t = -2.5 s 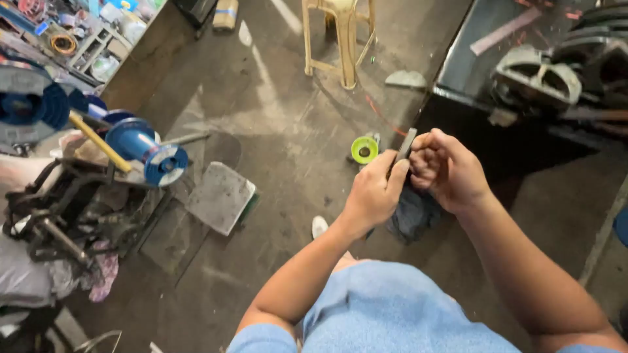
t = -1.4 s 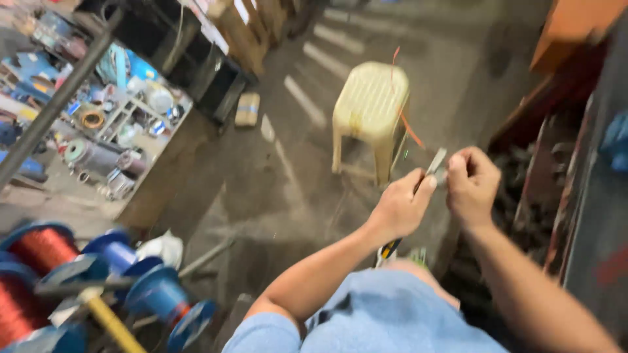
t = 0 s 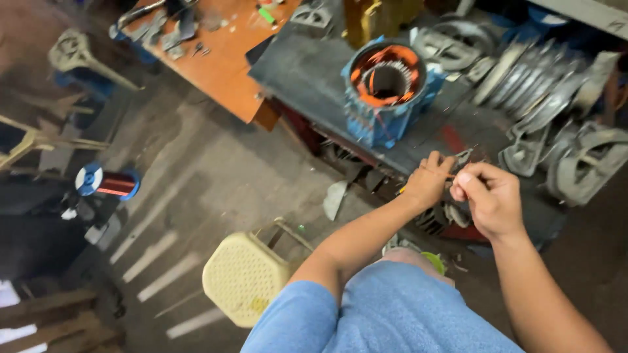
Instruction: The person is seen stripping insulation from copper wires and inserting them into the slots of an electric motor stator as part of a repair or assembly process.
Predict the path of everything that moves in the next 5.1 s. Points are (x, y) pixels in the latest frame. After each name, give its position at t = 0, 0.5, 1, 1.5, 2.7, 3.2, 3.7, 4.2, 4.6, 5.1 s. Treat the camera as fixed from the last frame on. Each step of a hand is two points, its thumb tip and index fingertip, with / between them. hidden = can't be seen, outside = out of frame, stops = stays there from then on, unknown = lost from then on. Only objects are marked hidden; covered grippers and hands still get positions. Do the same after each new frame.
pliers with orange and black handles: (446, 171) (428, 163) (428, 163) (428, 163) (414, 189) (353, 156) (343, 156) (333, 155) stops
length of copper wire: hidden (316, 118) (248, 156) (223, 152) (312, 138) (306, 139) (304, 144) (308, 145) (310, 146) (300, 150)
left hand: (448, 183)/(454, 162) (405, 145)/(399, 129) (309, 153)/(312, 164) (275, 144)/(280, 154) (298, 147)/(307, 148) (296, 149)/(305, 150) (299, 147)/(308, 153) (300, 147)/(311, 148) (303, 147)/(311, 152) (307, 145)/(315, 141)
right hand: (461, 174)/(462, 192) (412, 137)/(415, 149) (329, 156)/(329, 146) (406, 112)/(409, 119) (425, 229)/(407, 194) (381, 194)/(350, 164) (368, 185)/(366, 175) (359, 184)/(337, 167) (360, 185)/(340, 164) (342, 180)/(343, 136)

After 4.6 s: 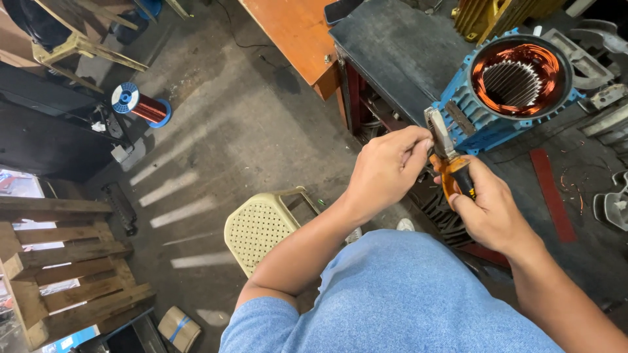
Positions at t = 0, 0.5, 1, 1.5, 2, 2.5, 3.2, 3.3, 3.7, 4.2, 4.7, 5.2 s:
pliers with orange and black handles: (449, 160) (449, 156) (437, 157) (459, 158) (483, 152) (485, 158) (464, 171) (491, 167) (527, 158) (530, 154) (493, 164) (470, 178)
length of copper wire: (432, 143) (420, 146) (408, 149) (396, 152) (424, 189) (431, 201) (428, 178) (427, 175) (454, 216) (414, 216) (443, 141) (435, 139)
left hand: (424, 143)/(428, 151) (425, 140)/(434, 138) (420, 142)/(429, 141) (390, 150)/(397, 160) (417, 187)/(428, 193) (426, 194)/(434, 203) (410, 160)/(419, 162) (420, 172)/(427, 181) (446, 212)/(450, 223) (465, 210)/(466, 225) (432, 146)/(440, 147) (420, 143)/(430, 143)
right hand: (461, 198)/(441, 167) (434, 185)/(453, 136) (414, 181)/(419, 177) (457, 167)/(482, 160) (478, 177)/(515, 138) (482, 165)/(516, 141) (463, 196)/(456, 167) (482, 182)/(488, 142) (521, 172)/(557, 132) (535, 178)/(559, 131) (491, 185)/(502, 178) (460, 202)/(461, 193)

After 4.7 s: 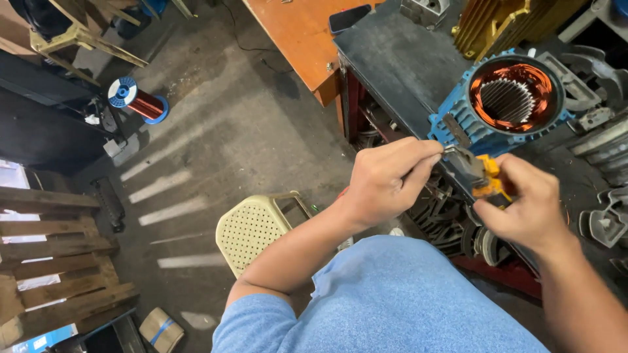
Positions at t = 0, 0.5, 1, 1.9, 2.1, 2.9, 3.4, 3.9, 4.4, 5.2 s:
pliers with orange and black handles: (487, 176) (465, 188) (560, 203) (554, 217) (554, 217) (554, 217) (554, 217) (554, 217) hidden hidden
length of copper wire: (442, 150) (433, 148) (410, 168) (363, 163) (353, 165) (363, 105) (392, 73) (381, 52) (327, 45) (258, 36)
left hand: (432, 154)/(439, 156) (419, 152)/(429, 151) (403, 144)/(414, 147) (343, 133)/(344, 128) (334, 131)/(337, 129) (336, 76)/(340, 73) (372, 30)/(376, 32) (381, 9)/(380, 21) (362, 25)/(364, 27) outside/(225, 3)
right hand: (484, 196)/(494, 190) (454, 211)/(455, 203) (537, 219)/(562, 227) (371, 186)/(363, 180) (361, 193)/(354, 184) (385, 124)/(376, 118) (405, 100)/(402, 93) (393, 100)/(394, 93) (363, 31)/(364, 33) (280, 57)/(279, 62)

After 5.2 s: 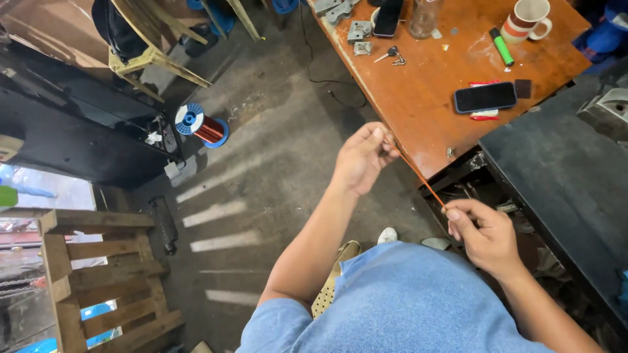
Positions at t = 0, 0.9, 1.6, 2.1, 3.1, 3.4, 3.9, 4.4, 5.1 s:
length of copper wire: (424, 180) (429, 195) (311, 85) outside outside outside outside (403, 10) outside
spool of white thread: outside outside outside outside outside outside outside (402, 86) (573, 312)
left hand: (381, 130)/(384, 134) (422, 190)/(414, 191) (306, 84)/(307, 92) (265, 1)/(271, 16) outside outside outside (371, 41)/(374, 40) (559, 270)/(590, 267)
right hand: (452, 212)/(445, 213) (468, 203)/(458, 199) (355, 74)/(357, 79) outside outside outside outside (398, 93)/(417, 81) (586, 349)/outside

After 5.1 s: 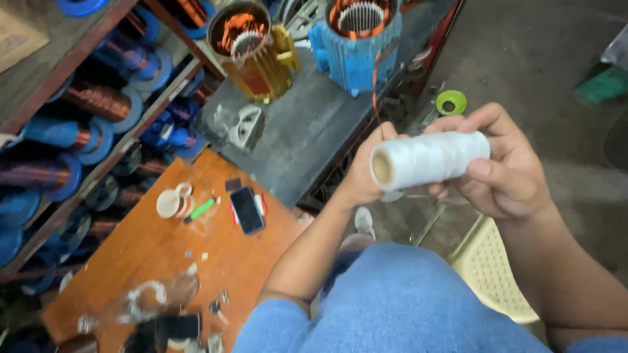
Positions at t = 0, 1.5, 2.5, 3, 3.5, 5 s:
length of copper wire: (376, 98) hidden (236, 11) (275, 56) (305, 89) (339, 73)
spool of white thread: (432, 159) (374, 16) (365, 24) stops
left hand: (407, 178)/(387, 152) (356, 46)/(324, 68) (280, 27)/(265, 43) unknown
right hand: (476, 166)/(464, 134) outside outside outside unknown

